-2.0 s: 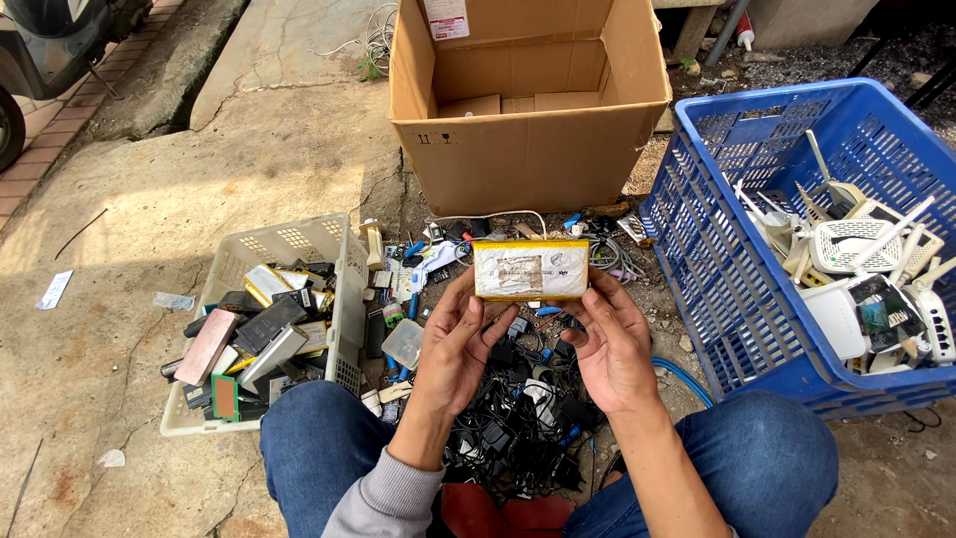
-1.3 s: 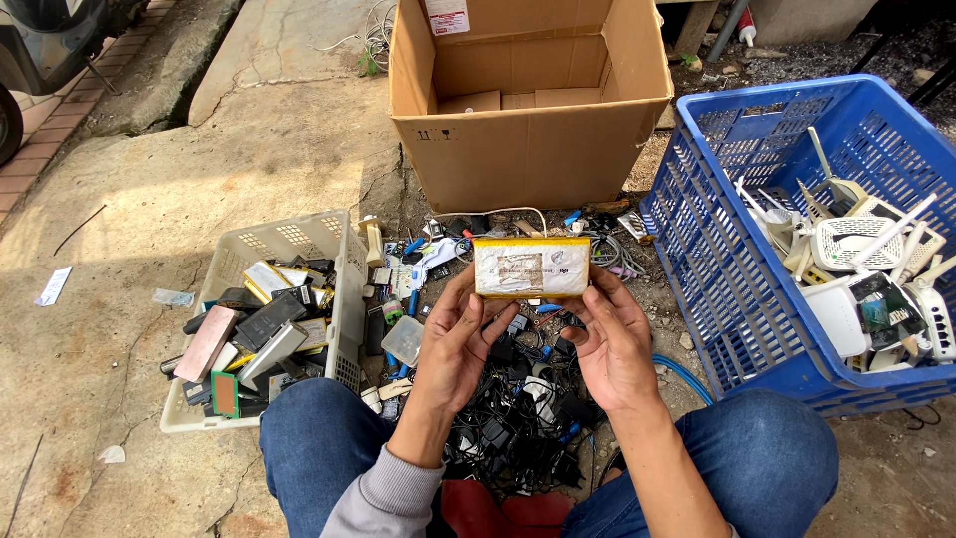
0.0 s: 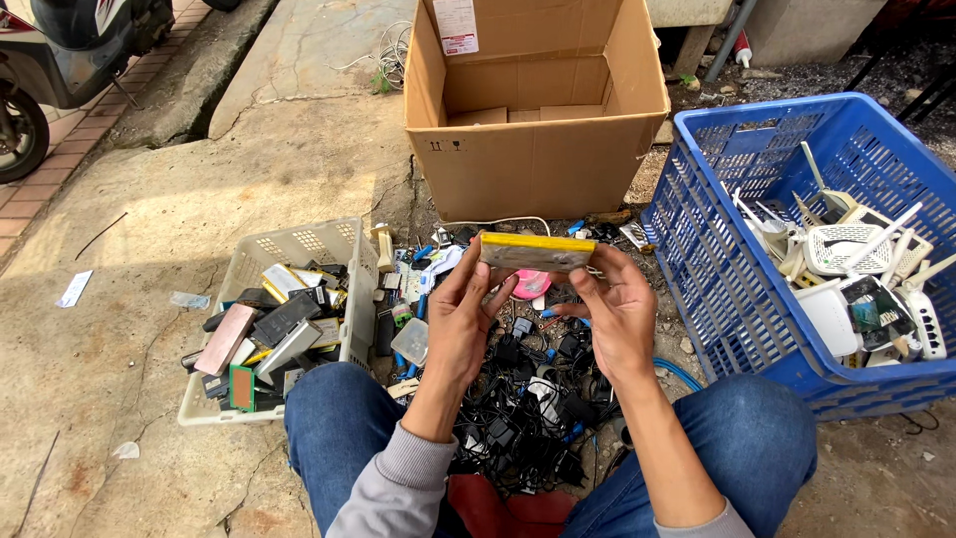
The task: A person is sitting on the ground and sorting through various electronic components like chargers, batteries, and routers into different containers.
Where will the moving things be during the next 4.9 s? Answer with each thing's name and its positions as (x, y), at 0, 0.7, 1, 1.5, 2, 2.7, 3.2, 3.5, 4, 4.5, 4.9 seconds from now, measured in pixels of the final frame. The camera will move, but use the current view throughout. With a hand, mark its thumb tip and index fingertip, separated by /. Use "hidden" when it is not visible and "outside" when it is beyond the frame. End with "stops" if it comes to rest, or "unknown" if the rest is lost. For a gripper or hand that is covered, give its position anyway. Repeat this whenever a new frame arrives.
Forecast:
silver pouch battery with yellow edges: (536, 251) (545, 254) (442, 263) (245, 314) (265, 324) stops
left hand: (484, 269)/(478, 236) (481, 274)/(480, 245) (369, 299)/(361, 273) (165, 361)/(177, 350) (233, 354)/(239, 352) (245, 282)/(250, 279) (417, 276)/(414, 271) (508, 307)/(509, 305) (517, 368)/(517, 370) (508, 371)/(510, 373) (502, 370)/(505, 371)
right hand: (578, 271)/(587, 245) (581, 264)/(593, 240) (473, 267)/(476, 244) (259, 305)/(267, 297) (261, 314)/(271, 310) (387, 291)/(385, 296) (502, 275)/(495, 278) (580, 308)/(572, 309) (616, 364)/(610, 365) (584, 371)/(579, 372) (573, 366)/(567, 368)

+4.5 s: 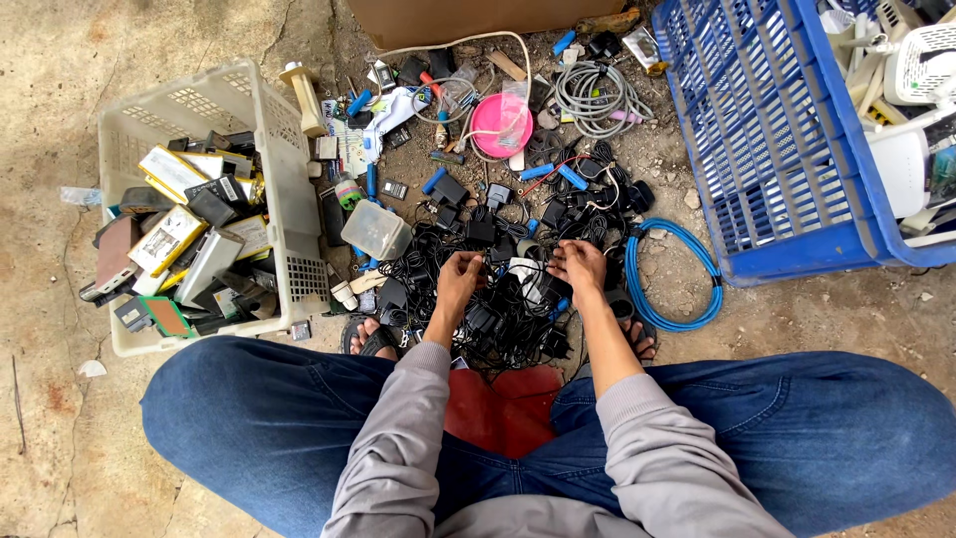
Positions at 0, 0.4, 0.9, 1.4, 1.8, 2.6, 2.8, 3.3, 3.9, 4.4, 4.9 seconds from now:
small black phone battery with white label: (394, 190) (394, 190) (394, 190) (394, 190) (394, 190) (437, 160) (466, 147) (499, 68) (520, 146) stops
left hand: (479, 256)/(482, 256) (471, 256)/(476, 255) (442, 242)/(449, 242) (413, 211)/(421, 211) (393, 189)/(400, 190) (409, 165)/(411, 166) (439, 157)/(442, 154) (457, 110)/(462, 95) (474, 194)/(475, 165) stops
right hand: (567, 242)/(561, 242) (554, 237)/(548, 239) (517, 219)/(513, 220) (446, 174)/(444, 176) (393, 157)/(396, 157) (442, 153)/(447, 143) (471, 141)/(474, 129) (540, 101)/(538, 79) (569, 176)/(565, 157) (562, 177)/(557, 159) (561, 177)/(555, 159)

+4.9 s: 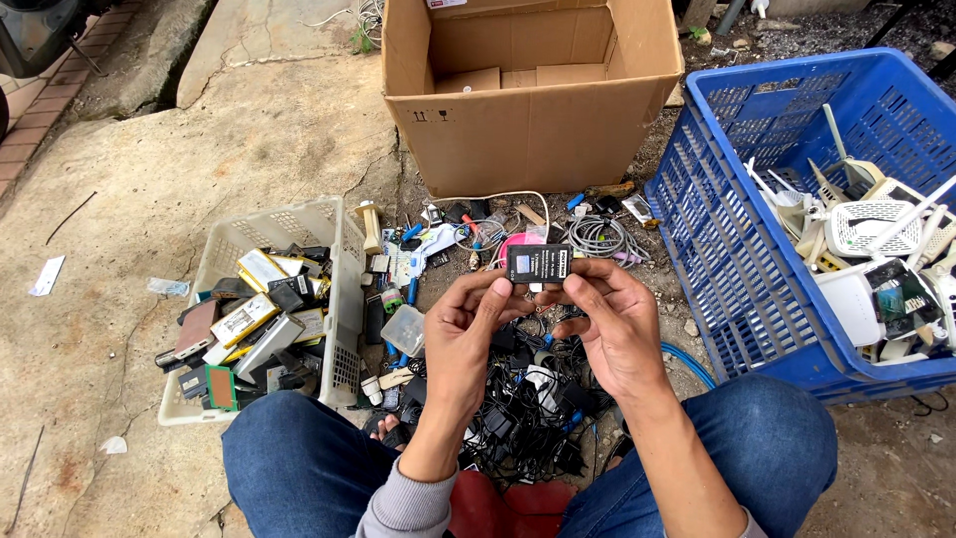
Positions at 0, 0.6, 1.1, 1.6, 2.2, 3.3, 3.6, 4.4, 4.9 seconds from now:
small black phone battery with white label: (539, 265) (542, 265) (534, 267) (535, 264) (536, 264) (536, 264) (534, 264) (503, 270) (468, 278)
left hand: (504, 284)/(508, 269) (502, 283)/(506, 257) (509, 284)/(499, 244) (505, 284)/(499, 259) (506, 286)/(500, 263) (506, 287)/(502, 266) (502, 288)/(496, 265) (470, 297)/(464, 275) (430, 307)/(426, 285)
right hand: (572, 280)/(567, 269) (571, 277)/(571, 262) (567, 287)/(567, 245) (567, 289)/(571, 271) (568, 287)/(570, 269) (568, 287)/(569, 270) (565, 289)/(567, 270) (533, 288)/(532, 271) (491, 295)/(493, 280)

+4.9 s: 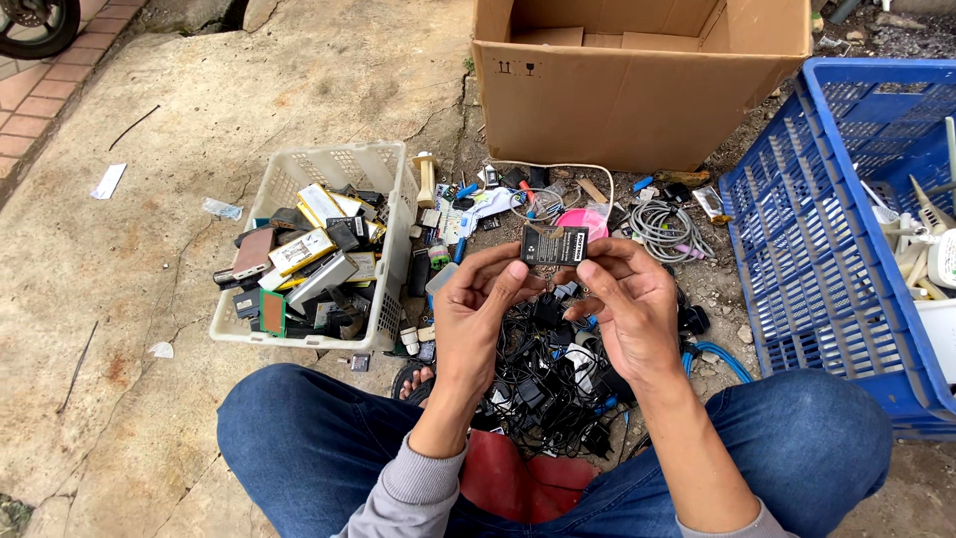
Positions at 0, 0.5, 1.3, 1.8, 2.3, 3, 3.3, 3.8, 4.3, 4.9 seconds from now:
small black phone battery with white label: (553, 245) (413, 251) (331, 314) (331, 314) (331, 314) hidden hidden hidden hidden hidden
left hand: (524, 268)/(519, 245) (374, 278)/(370, 263) (317, 320)/(298, 312) (375, 298)/(371, 287) (468, 285)/(469, 276) (591, 311)/(592, 304) (596, 313)/(598, 309) (578, 314)/(582, 311) (555, 300)/(560, 299) (560, 302)/(564, 302)
right hand: (585, 267)/(588, 251) (427, 266)/(431, 253) (360, 324)/(365, 320) (398, 330)/(399, 326) (520, 298)/(512, 301) (656, 306)/(643, 305) (660, 307)/(647, 305) (642, 304)/(630, 303) (627, 301)/(617, 302) (639, 316)/(630, 317)

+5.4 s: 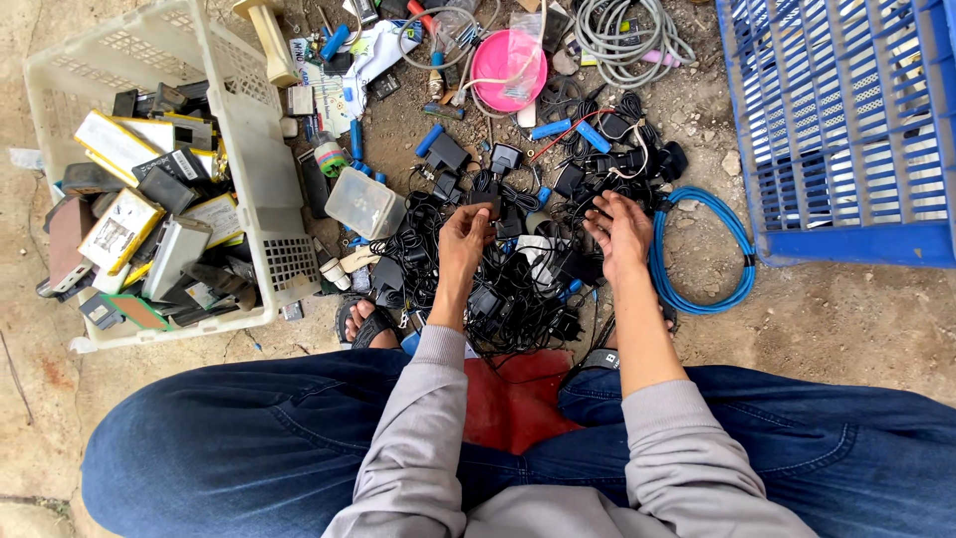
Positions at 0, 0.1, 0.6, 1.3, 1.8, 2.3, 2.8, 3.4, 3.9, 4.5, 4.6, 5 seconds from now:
worn black phone battery with scuffed print: (360, 279) (360, 279) (360, 279) (360, 279) (366, 271) (359, 275) (483, 199) (647, 247) (602, 236) (586, 233) stops
left hand: (484, 209)/(490, 206) (476, 212)/(484, 208) (413, 241)/(422, 235) (365, 293)/(368, 283) (371, 295)/(374, 283) (362, 282)/(367, 278) (449, 209)/(452, 186) (494, 290)/(484, 179) (483, 284)/(473, 178) (481, 291)/(469, 175) (478, 281)/(467, 169) (492, 279)/(473, 164)
right hand: (612, 196)/(605, 194) (612, 194)/(606, 191) (540, 196)/(536, 195) (365, 273)/(366, 267) (376, 276)/(372, 263) (361, 268)/(373, 262) (512, 201)/(514, 169) (724, 249)/(714, 183) (673, 228)/(676, 185) (668, 227)/(672, 178) (671, 227)/(669, 180) (677, 233)/(667, 188)

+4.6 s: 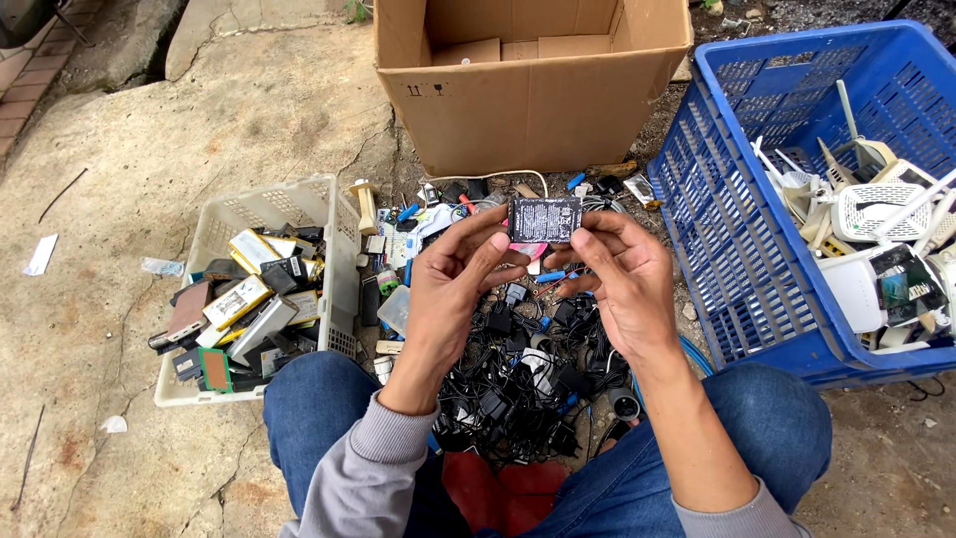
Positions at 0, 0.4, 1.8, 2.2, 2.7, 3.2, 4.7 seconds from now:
left hand: (505, 239)/(503, 209) (510, 240)/(506, 208) (511, 248)/(509, 215) (535, 258)/(520, 217) (544, 256)/(537, 223) (539, 250)/(538, 222) (511, 240)/(506, 215)
right hand: (580, 236)/(580, 223) (582, 238)/(580, 226) (581, 243)/(590, 218) (541, 262)/(551, 215) (549, 256)/(551, 213) (549, 254)/(551, 216) (582, 237)/(576, 235)

